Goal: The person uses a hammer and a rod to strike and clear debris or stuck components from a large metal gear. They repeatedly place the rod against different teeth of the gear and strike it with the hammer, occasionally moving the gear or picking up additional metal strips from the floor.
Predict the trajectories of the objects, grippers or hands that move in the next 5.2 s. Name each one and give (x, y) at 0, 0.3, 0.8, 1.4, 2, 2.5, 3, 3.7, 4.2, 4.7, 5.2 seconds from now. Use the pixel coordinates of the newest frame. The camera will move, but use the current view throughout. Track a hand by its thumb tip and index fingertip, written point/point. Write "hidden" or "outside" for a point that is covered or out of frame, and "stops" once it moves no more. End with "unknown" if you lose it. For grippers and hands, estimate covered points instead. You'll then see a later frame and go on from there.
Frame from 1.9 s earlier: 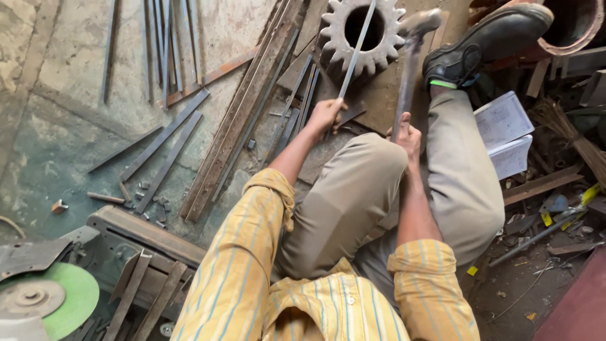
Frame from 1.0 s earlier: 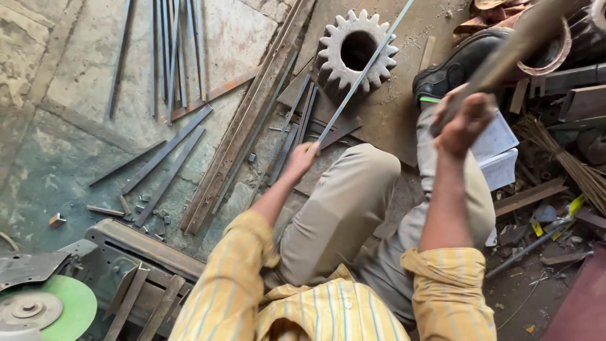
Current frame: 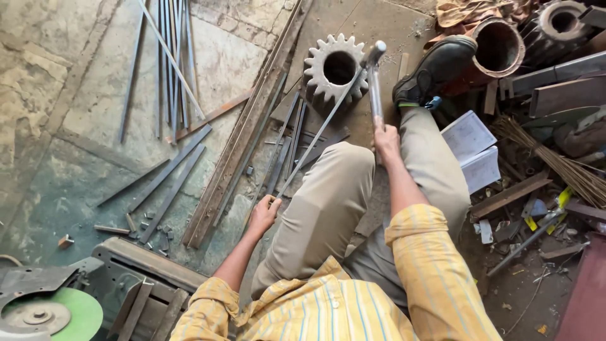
ball-peen hammer: (375, 93) (369, 110) (367, 118) (397, 77) (376, 88) (370, 88) (364, 105) (367, 86) (362, 82) (399, 83) (371, 99)
thin square steel rod: (320, 134) (331, 124) (356, 53) (331, 121) (320, 130) (318, 124) (356, 47) (382, 41) (376, 41) (332, 81) (334, 99)
left hand: (280, 199)/(276, 205) (288, 181)/(284, 196) (311, 91)/(333, 108) (293, 176)/(291, 186) (280, 189)/(279, 201) (277, 180)/(280, 197) (349, 106)/(348, 113) (383, 56)/(403, 66) (376, 53)/(399, 61) (317, 140)/(320, 152) (308, 171)/(308, 181)
right hand: (377, 120)/(376, 137) (369, 136)/(368, 154) (369, 144)/(368, 161) (397, 119)/(383, 131) (372, 117)/(369, 135) (374, 114)/(374, 130) (360, 139)/(368, 151) (360, 141)/(367, 152) (364, 136)/(362, 156) (394, 125)/(383, 137) (367, 131)/(374, 143)

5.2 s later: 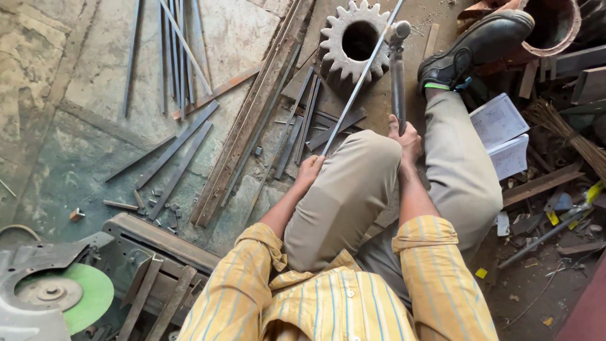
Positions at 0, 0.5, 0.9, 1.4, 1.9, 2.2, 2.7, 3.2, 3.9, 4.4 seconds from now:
ball-peen hammer: (398, 81) (392, 90) (388, 90) (390, 88) (389, 88) (399, 82) (492, 24) (415, 6) (398, 81) (400, 55)
thin square steel rod: (361, 81) (246, 74) (140, 65) (178, 21) stops
thin square steel rod: (286, 128) (286, 128) (286, 128) (286, 128) (287, 118) (336, 90) (335, 111) (339, 95) (385, 41) (424, 22)
left hand: (323, 154)/(322, 165) (254, 141)/(252, 151) (237, 106)/(219, 96) (271, 167)/(264, 162) (266, 167)/(269, 172) (303, 157)/(304, 156) (300, 157)/(305, 171) (298, 157)/(299, 168) (367, 98)/(369, 102) (417, 36)/(438, 38)
right hand: (391, 116)/(395, 130) (390, 124)/(389, 140) (385, 123)/(384, 141) (387, 121)/(387, 141) (386, 122)/(385, 142) (398, 119)/(388, 140) (475, 54)/(458, 46) (410, 48)/(407, 58) (391, 114)/(393, 124) (390, 118)/(392, 124)

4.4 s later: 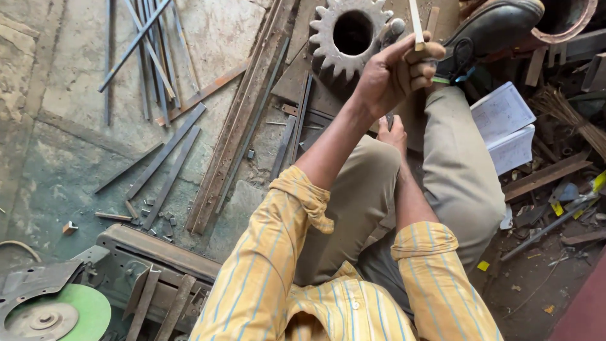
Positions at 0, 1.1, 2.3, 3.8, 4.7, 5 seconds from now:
ball-peen hammer: (390, 47) (525, 65) (396, 89) (446, 63) (390, 77) (392, 51)
thin square steel rod: (415, 14) (364, 49) (374, 39) (373, 46) (387, 34) (417, 20)
left hand: (406, 35)/(429, 36) (340, 111)/(340, 126) (347, 106)/(349, 125) (350, 102)/(351, 118) (378, 81)/(384, 97) (417, 42)/(433, 61)
right hand: (382, 116)/(385, 122) (487, 113)/(459, 88) (391, 122)/(392, 143) (430, 111)/(414, 121) (385, 121)/(381, 140) (386, 122)/(378, 139)

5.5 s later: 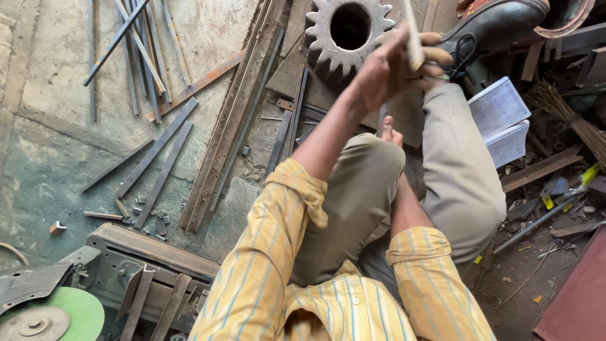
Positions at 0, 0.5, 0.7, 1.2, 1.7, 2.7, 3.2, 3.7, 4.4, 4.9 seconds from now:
ball-peen hammer: (384, 102) (447, 49) (390, 59) (380, 80) (412, 69) (500, 25) (383, 62) (382, 47) (379, 94) (442, 47)
thin square steel rod: (410, 19) (348, 57) (336, 87) (363, 45) (369, 61) (327, 103) (331, 79) (405, 18) (404, 27) (348, 68)
left hand: (396, 32)/(426, 45) (316, 121)/(316, 132) (300, 150)/(301, 159) (331, 79)/(337, 78) (318, 119)/(318, 129) (282, 158)/(286, 171) (287, 138)/(289, 152) (391, 48)/(418, 50) (389, 28)/(417, 38) (308, 135)/(311, 149)
right hand: (389, 118)/(376, 139) (427, 106)/(414, 110) (392, 99)/(399, 119) (384, 116)/(379, 138) (413, 105)/(389, 126) (487, 53)/(457, 63) (387, 99)/(385, 119) (384, 105)/(380, 126) (391, 104)/(373, 128) (424, 100)/(409, 106)

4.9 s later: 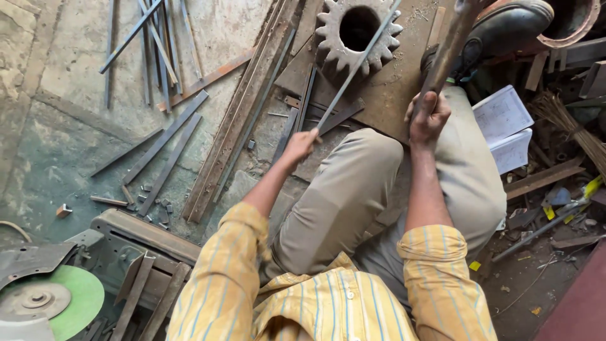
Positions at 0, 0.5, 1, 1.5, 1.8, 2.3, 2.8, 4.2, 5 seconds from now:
ball-peen hammer: (450, 47) (389, 79) (384, 78) (382, 77) (382, 73) (386, 76) (382, 80) (381, 96) (439, 57)
thin square steel rod: (360, 63) (326, 97) (157, 36) (145, 48) stops
thin square steel rod: (253, 117) (253, 117) (253, 117) (253, 117) (253, 117) (257, 112) (267, 112) (418, 12) (353, 49)
left hand: (316, 131)/(318, 145) (285, 169)/(286, 182) (190, 89)/(154, 80) (294, 147)/(283, 142) (263, 134)/(248, 122) (251, 140)/(246, 140) (262, 163)/(267, 174) (404, 13)/(421, 27) (325, 116)/(323, 115)
right hand: (431, 97)/(415, 104) (387, 111)/(390, 130) (380, 112)/(382, 130) (379, 113)/(383, 133) (380, 111)/(383, 133) (381, 113)/(384, 134) (378, 117)/(382, 136) (376, 119)/(377, 139) (437, 100)/(410, 111)

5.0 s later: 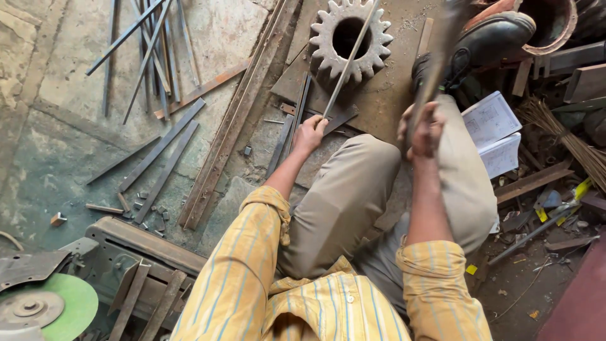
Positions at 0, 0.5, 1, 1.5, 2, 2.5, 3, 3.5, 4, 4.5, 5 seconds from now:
ball-peen hammer: (437, 62) (389, 69) (403, 65) (387, 86) (386, 101) (389, 107) (444, 67) (404, 81) (394, 62) (393, 59) (397, 85)
thin square steel rod: (353, 54) (360, 61) (355, 74) (372, 42) (416, 13) (416, 10) (361, 52) (361, 54) (415, 20) (431, 19) (383, 40)
left hand: (326, 120)/(323, 119) (323, 128)/(318, 130) (314, 134)/(309, 136) (343, 95)/(342, 107) (407, 24)/(426, 33) (405, 19)/(424, 30) (341, 105)/(344, 118) (335, 113)/(335, 124) (413, 48)/(426, 62) (422, 28)/(445, 44) (381, 67)/(386, 81)
right hand: (436, 102)/(409, 114) (397, 102)/(394, 120) (397, 103)/(401, 114) (384, 121)/(383, 142) (384, 121)/(379, 143) (390, 121)/(378, 140) (427, 113)/(413, 114) (393, 119)/(390, 135) (386, 125)/(383, 138) (385, 124)/(378, 133) (401, 122)/(387, 143)

